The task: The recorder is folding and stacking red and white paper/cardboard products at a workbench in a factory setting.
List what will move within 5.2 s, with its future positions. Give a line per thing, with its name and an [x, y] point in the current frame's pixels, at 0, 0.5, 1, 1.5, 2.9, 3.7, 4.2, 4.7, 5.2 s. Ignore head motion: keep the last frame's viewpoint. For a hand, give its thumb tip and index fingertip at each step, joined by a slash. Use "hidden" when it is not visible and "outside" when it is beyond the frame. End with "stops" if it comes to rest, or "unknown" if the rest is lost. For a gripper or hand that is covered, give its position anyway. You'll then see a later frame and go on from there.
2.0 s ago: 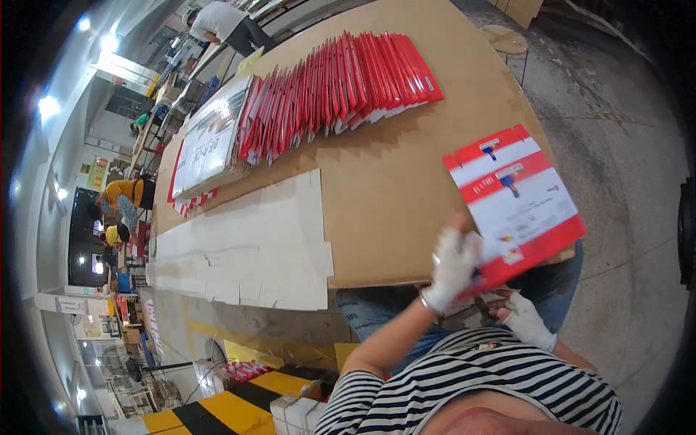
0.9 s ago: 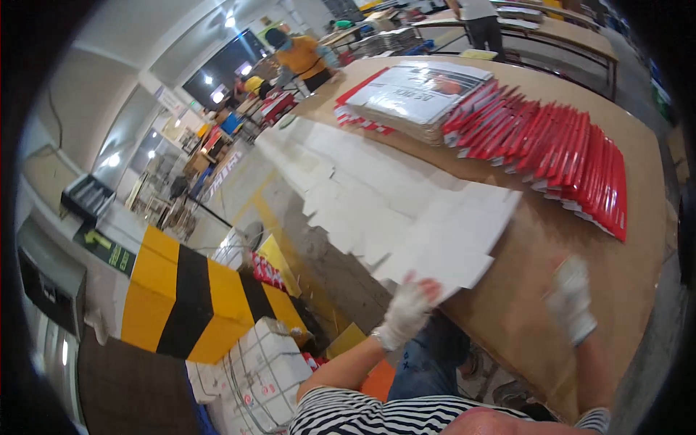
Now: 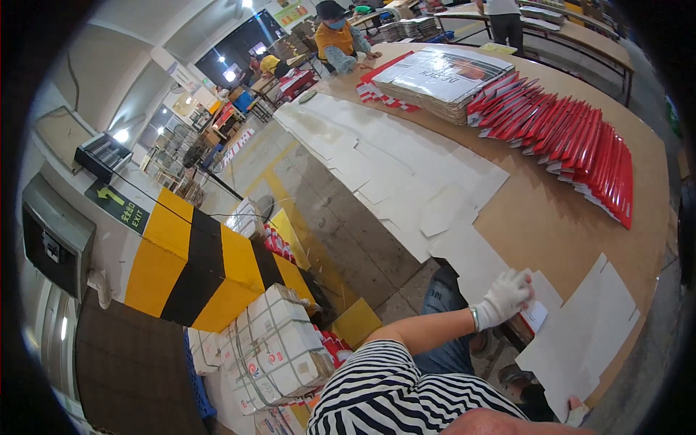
red and white carton blank: [560, 324] [571, 331] [580, 359] [580, 314] [582, 326] [589, 322] [587, 323] [584, 325] [582, 328]
left hand: [528, 311]/[527, 300] [550, 341]/[555, 333] [544, 390]/[567, 378] [530, 393]/[567, 364] [485, 300]/[482, 247] [523, 303]/[544, 289] [526, 319]/[547, 296] [526, 321]/[546, 298] [558, 304]/[567, 274]
right hand: [576, 386]/[584, 372] [570, 398]/[580, 396] [556, 385]/[556, 376] [581, 375]/[592, 364] [536, 367]/[547, 341] [554, 353]/[557, 330] [543, 358]/[548, 334] [537, 365]/[544, 336] [528, 379]/[535, 362]

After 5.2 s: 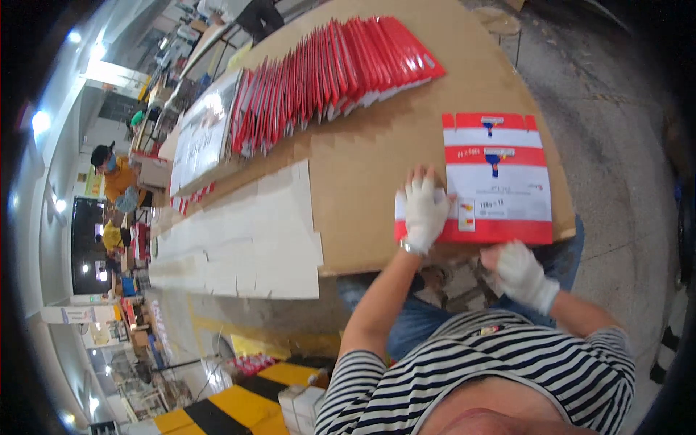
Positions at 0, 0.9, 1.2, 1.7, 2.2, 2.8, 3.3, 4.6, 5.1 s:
red and white carton blank: [493, 189] [442, 45] [426, 46] hidden hidden hidden hidden hidden hidden
red and white carton blank: [277, 234] [277, 234] [277, 234] [277, 234] [277, 234] [289, 231] [372, 240] [478, 195] [502, 194]
row of folded red cartons: [332, 76] [333, 70] [329, 83] [278, 102] [284, 101] [277, 101] stops
left hand: [450, 199]/[430, 172] [342, 69]/[316, 60] [374, 61]/[335, 46] [293, 111]/[272, 96] [332, 206]/[302, 187] [329, 279]/[319, 265] [420, 288]/[416, 274] [480, 227]/[476, 204] [518, 233]/[520, 212]
right hand: [494, 275]/[484, 259] [465, 50]/[463, 47] [407, 37]/[415, 32] [300, 102]/[325, 72] [322, 105]/[333, 80] [406, 172]/[392, 154] [434, 271]/[409, 261] [552, 217]/[570, 196] [528, 163]/[534, 139]

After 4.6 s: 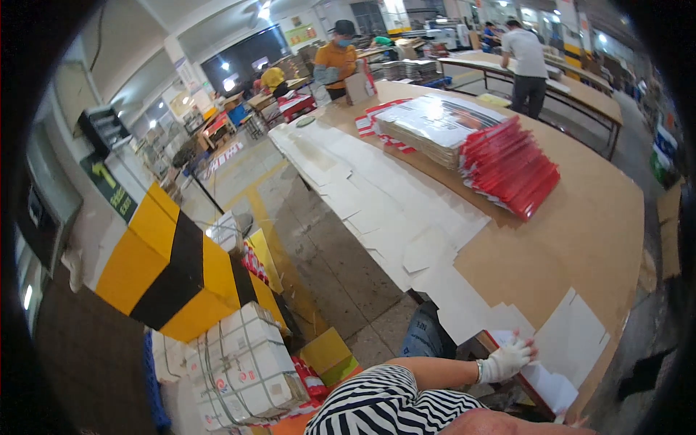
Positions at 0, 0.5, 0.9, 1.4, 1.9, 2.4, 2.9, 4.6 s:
red and white carton blank: [544, 350] [552, 365] [569, 335] [550, 333] [553, 329] [548, 335] [550, 341] [550, 347]
left hand: [520, 371]/[533, 356] [531, 398]/[547, 387] [525, 392]/[547, 365] [475, 354]/[486, 344] [475, 328]/[481, 324] [479, 355]/[495, 315] [467, 315]/[444, 274] [490, 351]/[508, 328]
right hand: [555, 411]/[575, 410] [575, 368]/[593, 358] [570, 361]/[580, 346] [563, 378]/[569, 364] [555, 391]/[565, 368] [510, 380]/[518, 356] [507, 387]/[519, 364] [510, 383]/[512, 364]

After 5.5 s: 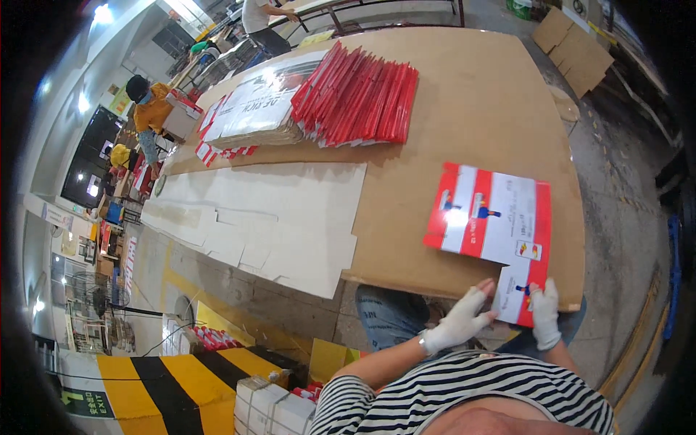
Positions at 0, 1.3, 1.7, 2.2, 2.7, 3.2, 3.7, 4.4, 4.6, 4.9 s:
red and white carton blank: [497, 223] [438, 107] stops
red and white carton blank: [310, 228] [418, 231] [513, 272] [518, 262] [543, 285] [523, 236] [524, 236] [517, 248] [522, 249] [525, 248]
left hand: [493, 316]/[492, 284] [428, 312]/[429, 288] [442, 298]/[446, 285] [485, 304]/[494, 290] [514, 326]/[534, 291] [492, 332]/[508, 294] [435, 285]/[440, 275] [415, 308]/[418, 265] [414, 283]/[372, 246] [435, 256]/[417, 241]
right hand: [531, 285]/[532, 282] [447, 288]/[444, 282] [559, 316]/[558, 308] [551, 305]/[576, 280] [527, 315]/[519, 312] [544, 288]/[550, 266] [549, 285]/[551, 263] [493, 315]/[493, 283] stops

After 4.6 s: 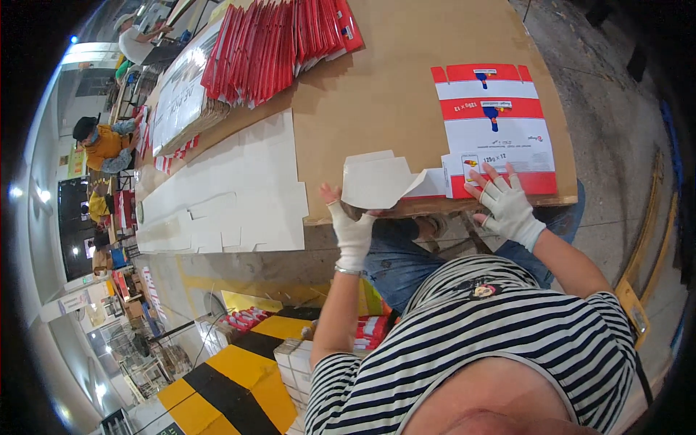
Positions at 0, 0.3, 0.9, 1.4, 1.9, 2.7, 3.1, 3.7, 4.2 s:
red and white carton blank: [489, 141] [492, 140] [494, 137] [490, 136] [490, 138] [505, 131] [423, 32] [363, 22] [363, 22]
red and white carton blank: [263, 187] [263, 187] [263, 187] [263, 187] [263, 187] [263, 187] [263, 187] [325, 167] [480, 170]
left hand: [381, 208]/[325, 186] [392, 174]/[369, 164] [434, 196]/[432, 159] [436, 191]/[435, 157] [440, 192]/[435, 160] [491, 212]/[481, 181] [336, 236]/[299, 210] [351, 234]/[352, 226] [406, 211]/[410, 192]
right hand: [480, 219]/[469, 185] [480, 216]/[467, 186] [490, 194]/[468, 178] [486, 203]/[467, 181] [483, 200]/[467, 183] [521, 213]/[517, 212] [480, 48]/[474, 34] [383, 207]/[360, 188] [555, 205]/[551, 198]

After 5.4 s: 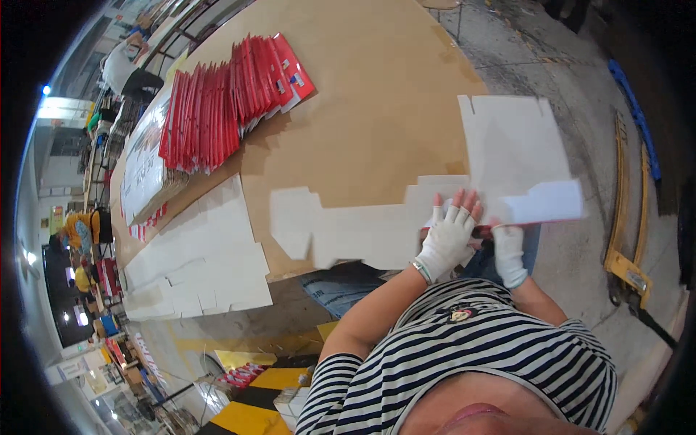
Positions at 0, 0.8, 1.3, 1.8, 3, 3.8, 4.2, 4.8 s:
red and white carton blank: [495, 185] [424, 154] [422, 160] [435, 163] [440, 157] [441, 159] [461, 166] [337, 48]
left hand: [475, 244]/[474, 202] [365, 254]/[366, 243] [385, 233]/[371, 209] [345, 250]/[295, 230] [396, 224]/[387, 192] [403, 214]/[384, 178] [420, 200]/[392, 179] [299, 299]/[255, 280]
right hand: [493, 219]/[488, 218] [495, 181]/[483, 159] [465, 216]/[442, 191] [430, 246]/[411, 214] [441, 222]/[417, 210] [455, 230]/[421, 210] [469, 253]/[465, 240] [385, 51]/[378, 47]

